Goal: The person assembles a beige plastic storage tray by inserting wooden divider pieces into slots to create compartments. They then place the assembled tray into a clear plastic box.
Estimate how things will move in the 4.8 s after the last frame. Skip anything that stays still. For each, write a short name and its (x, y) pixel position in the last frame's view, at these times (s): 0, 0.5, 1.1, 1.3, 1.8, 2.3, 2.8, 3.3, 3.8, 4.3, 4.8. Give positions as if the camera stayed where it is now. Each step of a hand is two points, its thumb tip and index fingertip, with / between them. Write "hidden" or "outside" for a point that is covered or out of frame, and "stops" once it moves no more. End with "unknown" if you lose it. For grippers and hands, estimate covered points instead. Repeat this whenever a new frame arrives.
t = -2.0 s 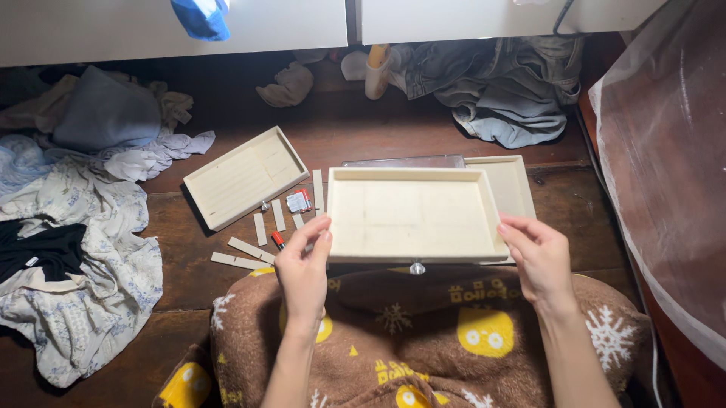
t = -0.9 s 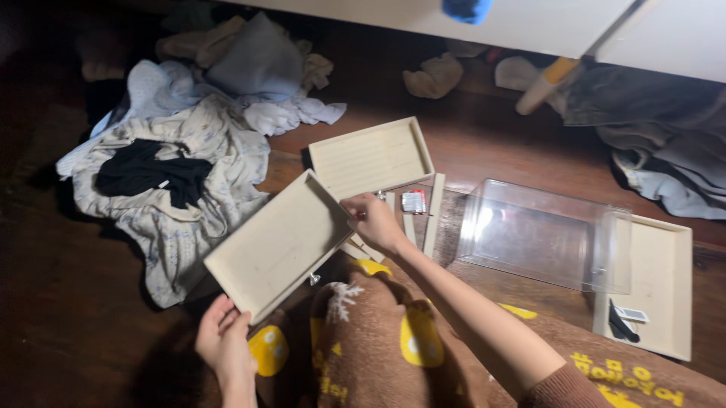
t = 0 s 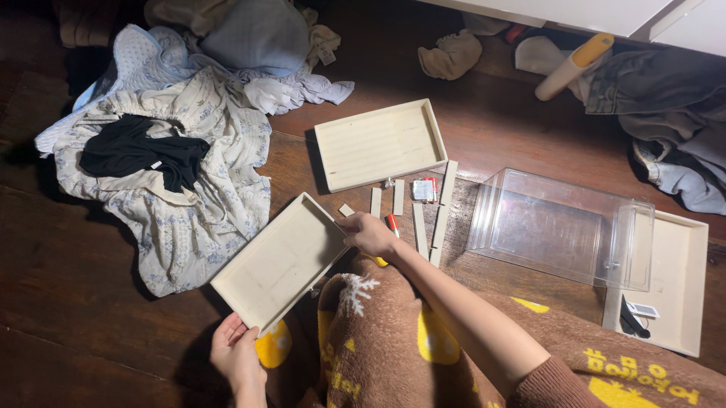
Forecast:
beige tray with clear knob: (281, 262) (279, 260) (276, 221) (314, 182) (616, 218) (600, 235) (590, 228) (623, 220) (591, 222) stops
left hand: (255, 328)/(236, 315) (256, 316)/(231, 308) (241, 287)/(221, 268) (272, 258)/(245, 230) (522, 245)/(519, 203) (522, 243)/(514, 214) (512, 237)/(507, 209) (540, 263)/(522, 229) (515, 230)/(511, 202) (516, 230)/(508, 202) (494, 212)/(487, 200)
right hand: (346, 244)/(336, 220) (368, 248)/(359, 230) (378, 226)/(374, 204) (440, 200)/(435, 174) (723, 291)/(723, 275) (676, 304)/(673, 292) (664, 291)/(662, 282) (721, 260)/outside (662, 276)/(664, 274) (665, 275)/(667, 274) (674, 276)/(671, 274)

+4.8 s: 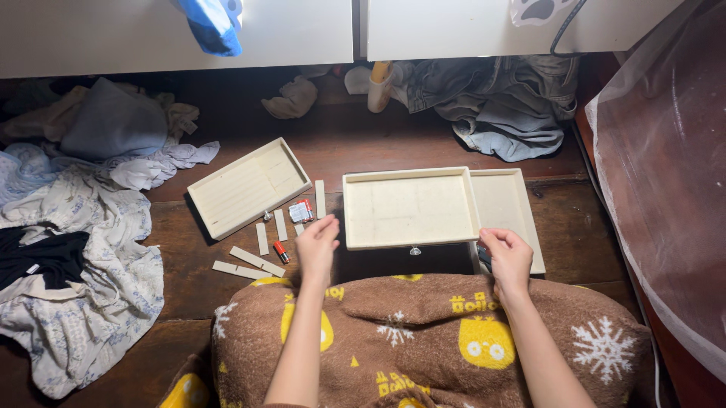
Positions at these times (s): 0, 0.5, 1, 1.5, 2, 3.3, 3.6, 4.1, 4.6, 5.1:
long notched beige divider: (321, 209) (321, 209) (316, 210) (335, 184) (393, 203) (422, 205) (419, 204) (413, 209) stops
left hand: (335, 226)/(331, 217) (324, 252)/(314, 244) (324, 241)/(316, 235) (351, 220)/(347, 210) (419, 245)/(414, 238) (371, 212)/(371, 205) (363, 206)/(368, 201) (352, 211)/(358, 208) stops
right hand: (484, 232)/(484, 231) (499, 231)/(499, 229) (489, 235)/(489, 232) (466, 234)/(462, 228) (441, 255)/(435, 245) (487, 204)/(481, 195) (477, 203)/(472, 196) (473, 206)/(467, 197) (474, 208)/(471, 207) (475, 208)/(468, 204)

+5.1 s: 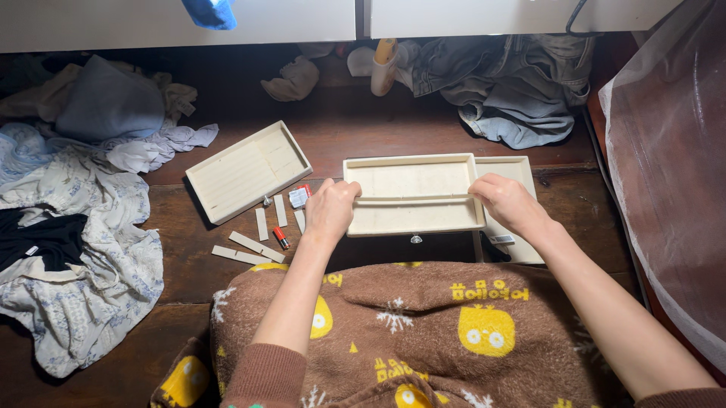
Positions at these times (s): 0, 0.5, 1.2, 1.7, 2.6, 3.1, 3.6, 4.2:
left hand: (346, 197)/(355, 195) (347, 199)/(353, 201) (347, 201)/(352, 203) (348, 202)/(352, 204) (308, 231)/(311, 230) (311, 253)/(310, 249) (272, 234)/(265, 228) (210, 274)/(202, 264)
right hand: (479, 196)/(472, 192) (478, 197)/(471, 194) (477, 196)/(469, 195) (478, 196)/(469, 197) (425, 208)/(418, 211) (404, 225)/(400, 225) (327, 232)/(322, 230) (243, 264)/(244, 260)

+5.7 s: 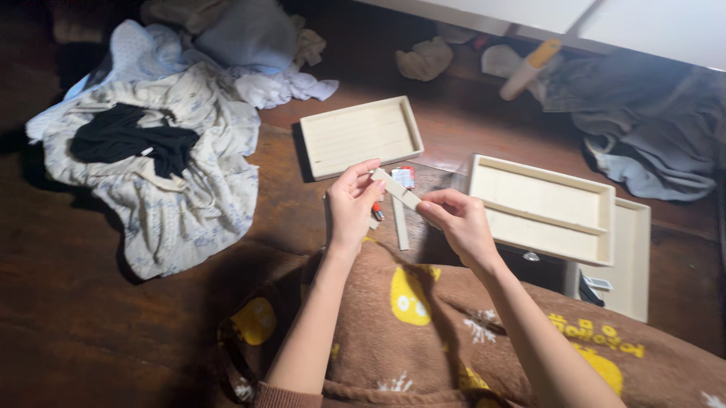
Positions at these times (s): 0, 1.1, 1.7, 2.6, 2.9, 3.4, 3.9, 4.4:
short notched beige divider: (403, 194) (585, 219) (570, 236) (552, 198) (533, 198) stops
left hand: (380, 183)/(378, 163) (598, 239)/(594, 231) (578, 232)/(575, 214) (567, 242)/(560, 235) (552, 218)/(546, 203) (539, 223)/(532, 204) (536, 216)/(537, 201) (534, 203)/(540, 195)
right hand: (422, 206)/(418, 203) (605, 263)/(612, 249) (599, 260)/(603, 243) (566, 216)/(563, 206) (552, 216)/(550, 207) (545, 220)/(544, 211) (545, 217)/(544, 210) (545, 213)/(541, 210)

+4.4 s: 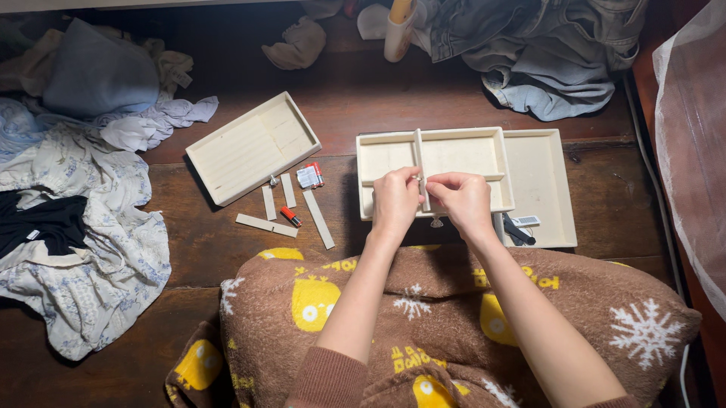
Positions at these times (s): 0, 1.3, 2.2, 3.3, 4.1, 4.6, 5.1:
left hand: (413, 179)/(420, 168) (424, 172)/(422, 183) (421, 161)/(418, 169) (418, 165)/(416, 144) (414, 164)/(416, 166) (416, 164)/(413, 163) (413, 171)/(417, 140)
right hand: (429, 185)/(427, 181) (428, 189)/(426, 183) (423, 196)/(427, 191) (423, 198)/(424, 180) (422, 196)/(426, 191) (421, 198)/(424, 193) (417, 200)/(419, 187)

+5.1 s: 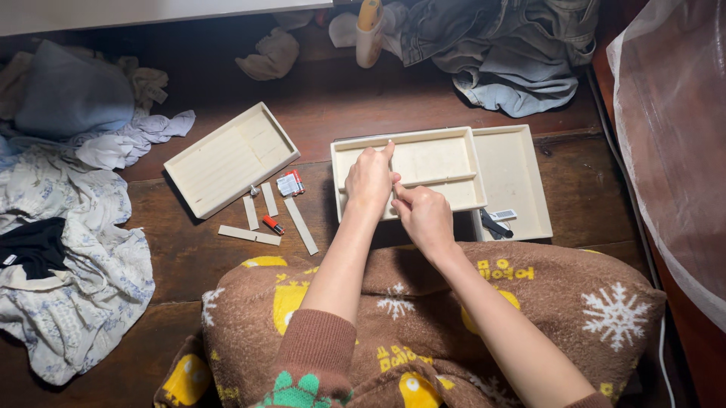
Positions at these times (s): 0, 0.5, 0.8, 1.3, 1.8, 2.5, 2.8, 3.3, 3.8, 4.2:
short notched beige divider: (250, 235) (250, 235) (250, 235) (250, 235) (250, 235) (246, 243) (248, 244) (250, 249) (244, 235) (305, 226)
left hand: (389, 173)/(391, 143) (395, 193)/(392, 142) (391, 206)/(391, 142) (391, 210)/(390, 144) (364, 194)/(357, 162) (233, 240)/(236, 226) (234, 252)/(239, 231) (235, 257)/(234, 248) (226, 243)/(226, 239) (290, 232)/(292, 230)
right hand: (393, 202)/(394, 189) (403, 209)/(401, 194) (403, 209)/(406, 202) (400, 212)/(403, 204) (387, 193)/(391, 180) (265, 251)/(265, 241) (266, 253)/(264, 242) (267, 257)/(266, 248) (266, 240)/(259, 221) (325, 216)/(327, 192)

